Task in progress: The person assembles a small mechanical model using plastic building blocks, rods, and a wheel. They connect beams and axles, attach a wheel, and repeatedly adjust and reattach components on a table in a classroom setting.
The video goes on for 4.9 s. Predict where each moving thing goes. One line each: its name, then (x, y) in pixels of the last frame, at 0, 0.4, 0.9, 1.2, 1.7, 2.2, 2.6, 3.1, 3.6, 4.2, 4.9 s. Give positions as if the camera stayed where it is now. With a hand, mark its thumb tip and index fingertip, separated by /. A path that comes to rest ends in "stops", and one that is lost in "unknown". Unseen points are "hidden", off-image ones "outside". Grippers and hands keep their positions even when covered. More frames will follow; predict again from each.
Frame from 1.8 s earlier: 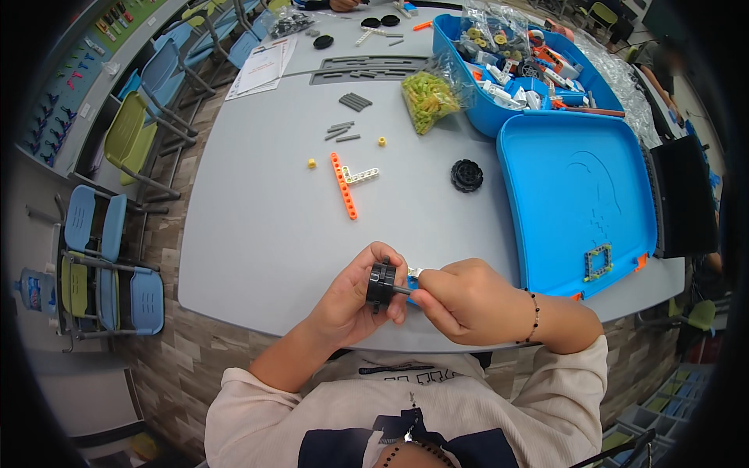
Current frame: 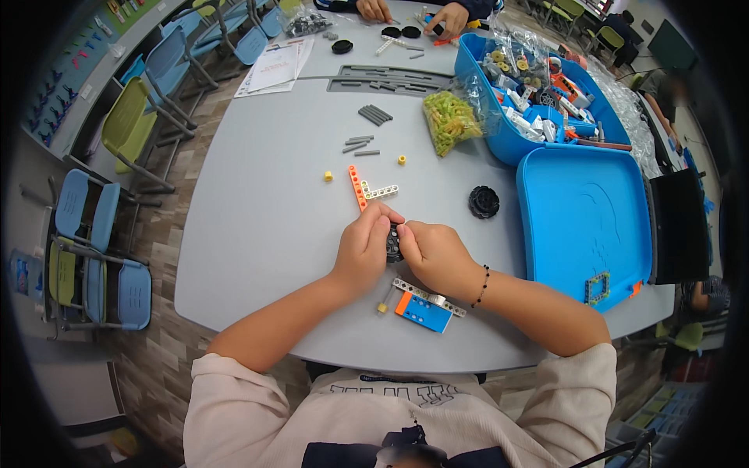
black wheel with gray axle: (393, 243) (392, 238) (392, 236) (386, 227) (363, 212) (357, 205) (360, 220) (379, 244) (364, 236) (390, 248) (384, 243)
blue motor block with white beams: (424, 309) (424, 309) (424, 309) (424, 309) (424, 309) (429, 284) (461, 267) (440, 275) (441, 322) (443, 258) (445, 262)
left hand: (383, 215)/(394, 222) (381, 214)/(392, 220) (380, 213)/(390, 219) (377, 202)/(393, 202) (361, 197)/(375, 187) (346, 198)/(367, 183) (366, 229)/(378, 198) (406, 260)/(397, 227) (378, 234)/(389, 226) (393, 241)/(405, 229) (381, 238)/(397, 221)
right hand: (400, 228)/(409, 249) (397, 226)/(407, 245) (396, 227)/(405, 243) (391, 215)/(401, 235) (443, 326)/(465, 292) (441, 313)/(459, 287) (470, 296)/(497, 268) (455, 303)/(475, 273) (462, 336)/(459, 294) (466, 234)/(439, 236) (455, 238)/(426, 233)

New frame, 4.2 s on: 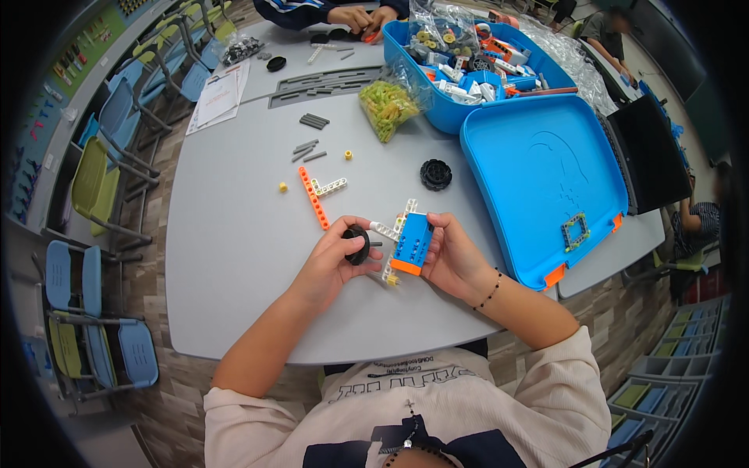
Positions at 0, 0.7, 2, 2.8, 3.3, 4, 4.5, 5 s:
black wheel with gray axle: (356, 245) (348, 240) (374, 237) (348, 235) (353, 233) (351, 247) (355, 248) (358, 247)
blue motor block with white beams: (410, 242) (412, 245) (421, 267) stops
left hand: (356, 237)/(367, 224) (343, 236)/(356, 218) (384, 255)/(372, 210) (328, 211)/(366, 219) (353, 225)/(354, 219) (320, 195)/(365, 240) (321, 195)/(364, 247) (333, 191)/(366, 245)
right hand: (426, 213)/(401, 222) (414, 220)/(388, 222) (413, 243)/(398, 224) (414, 249)/(391, 238) (415, 247)/(395, 236) (411, 245)/(394, 238) stops

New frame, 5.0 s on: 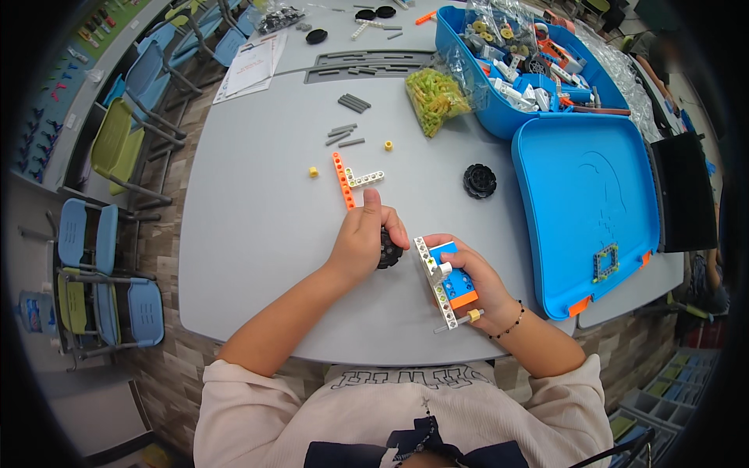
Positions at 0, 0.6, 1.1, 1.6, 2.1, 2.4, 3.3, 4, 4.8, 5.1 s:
black wheel with gray axle: (387, 248) (395, 251) (387, 233) (406, 238) (407, 239) (407, 241) (374, 235) (400, 228) (398, 270) (398, 270)
blue motor block with white beams: (449, 276) (449, 277) (446, 277) (453, 273) (455, 275) (452, 276) (461, 261) (458, 244) (453, 228) (453, 228)
left hand: (368, 185)/(395, 245) (382, 196)/(400, 243) (387, 222)/(390, 205) (415, 261)/(408, 200) (416, 267)/(413, 215) (417, 266)/(415, 220) (375, 208)/(388, 207) (413, 248)/(397, 219) (398, 300)/(377, 281) (398, 303)/(377, 282)
right hand: (442, 254)/(423, 243) (443, 252)/(422, 241) (438, 257)/(421, 240) (447, 253)/(429, 237) (450, 256)/(434, 236) (445, 262)/(431, 236) (459, 240)/(442, 223) (462, 229)/(465, 211) (426, 286)/(413, 274) (426, 287)/(414, 275)

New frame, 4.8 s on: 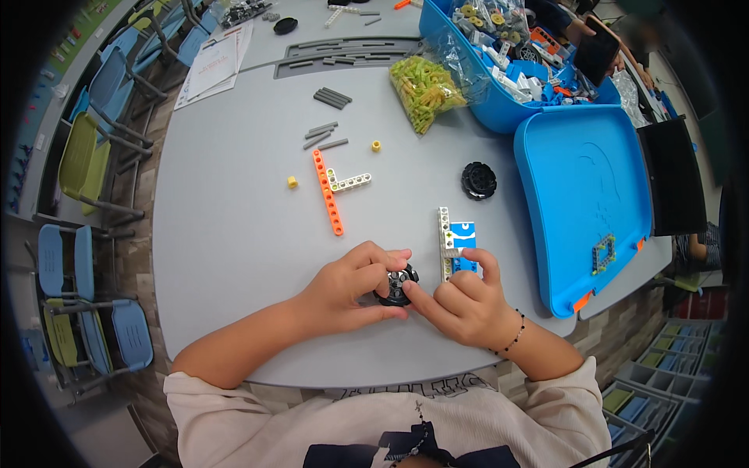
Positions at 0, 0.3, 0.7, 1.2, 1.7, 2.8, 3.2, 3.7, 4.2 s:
black wheel with gray axle: (397, 284) (397, 285) (393, 285) (411, 284) (402, 285) (403, 281) (358, 245) (361, 235) (370, 241)
left hand: (400, 317)/(375, 299) (400, 318)/(376, 301) (398, 313)/(380, 290) (396, 289)/(405, 259) (395, 273)/(408, 262) (395, 270)/(408, 260) (344, 222)/(371, 216) (385, 257)/(372, 207) (383, 262)/(382, 220)
right hand: (428, 298)/(414, 288) (428, 300)/(415, 289) (425, 295)/(414, 285) (427, 303)/(435, 288) (416, 288)/(431, 284) (410, 280)/(424, 278) (428, 267)/(462, 216) (442, 262)/(446, 243) (448, 262)/(456, 243)

